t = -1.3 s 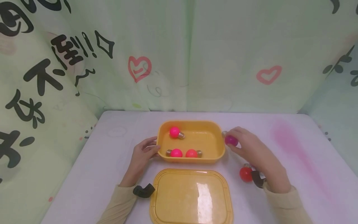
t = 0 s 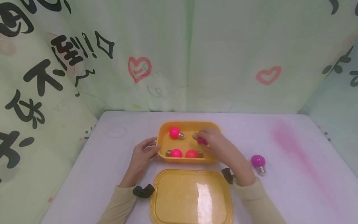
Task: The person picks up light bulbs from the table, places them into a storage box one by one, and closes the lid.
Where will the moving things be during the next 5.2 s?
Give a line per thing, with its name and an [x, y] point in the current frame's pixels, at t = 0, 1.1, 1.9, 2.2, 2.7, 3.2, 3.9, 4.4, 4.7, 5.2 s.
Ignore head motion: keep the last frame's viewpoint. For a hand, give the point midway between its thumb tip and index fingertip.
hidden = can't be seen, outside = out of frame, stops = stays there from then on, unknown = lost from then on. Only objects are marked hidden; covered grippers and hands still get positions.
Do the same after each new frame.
purple light bulb: [201, 140] [185, 142] [180, 145] stops
right hand: [202, 142] [187, 144] [182, 145] [182, 144] [183, 143] [192, 143] [211, 144] [224, 147] [230, 150] [239, 156]

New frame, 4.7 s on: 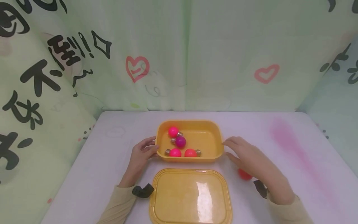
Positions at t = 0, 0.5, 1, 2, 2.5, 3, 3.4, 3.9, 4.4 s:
red light bulb: [245, 175] [245, 175] [245, 175] [244, 171] [240, 165] [233, 155] [224, 147] [211, 145] [204, 143]
right hand: [229, 150] [238, 156] [244, 166] [243, 173] [239, 167] [233, 158] [224, 151] [211, 148] [205, 147]

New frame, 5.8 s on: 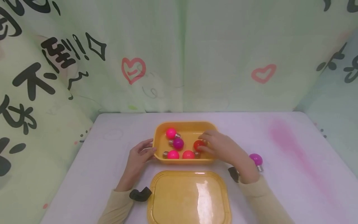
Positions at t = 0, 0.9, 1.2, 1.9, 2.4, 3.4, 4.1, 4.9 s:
purple light bulb: [256, 161] [256, 161] [256, 161] [256, 161] [256, 161] [238, 150] [219, 143] [205, 146]
right hand: [203, 145] [231, 149] [238, 152] [249, 157] [255, 161] [239, 152] [221, 146] [206, 149]

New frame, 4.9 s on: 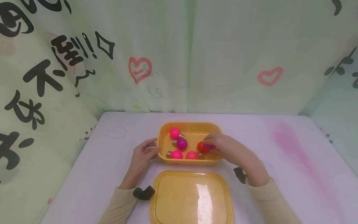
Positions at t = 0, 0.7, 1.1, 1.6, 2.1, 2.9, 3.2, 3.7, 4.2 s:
left hand: [165, 143] [165, 143] [165, 143] [164, 143] [162, 147] [161, 157] [162, 163] [160, 171] [159, 176]
right hand: [210, 150] [207, 149] [206, 150] [206, 145] [213, 148] [228, 157] [231, 164] [231, 176] [228, 182]

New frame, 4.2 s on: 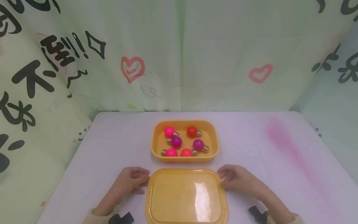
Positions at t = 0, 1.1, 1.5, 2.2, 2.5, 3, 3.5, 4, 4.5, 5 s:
yellow plastic box lid: [186, 197] [187, 195] [186, 191] [185, 178] [184, 171] [183, 160] [182, 148] [183, 138] [184, 135] [184, 132]
left hand: [155, 174] [157, 176] [154, 172] [152, 160] [151, 154] [148, 146] [146, 136] [145, 131] [148, 131] [151, 132]
right hand: [222, 178] [221, 176] [221, 170] [223, 158] [224, 152] [224, 144] [227, 134] [229, 130] [229, 133] [226, 134]

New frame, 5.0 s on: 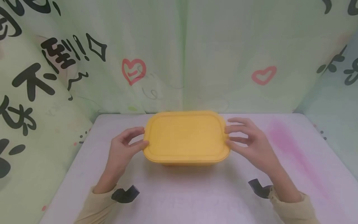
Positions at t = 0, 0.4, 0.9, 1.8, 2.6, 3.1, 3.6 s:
left hand: [152, 135] [153, 135] [154, 136] [158, 135] [161, 137] stops
right hand: [230, 138] [230, 130] [228, 131] [224, 132] [222, 134] stops

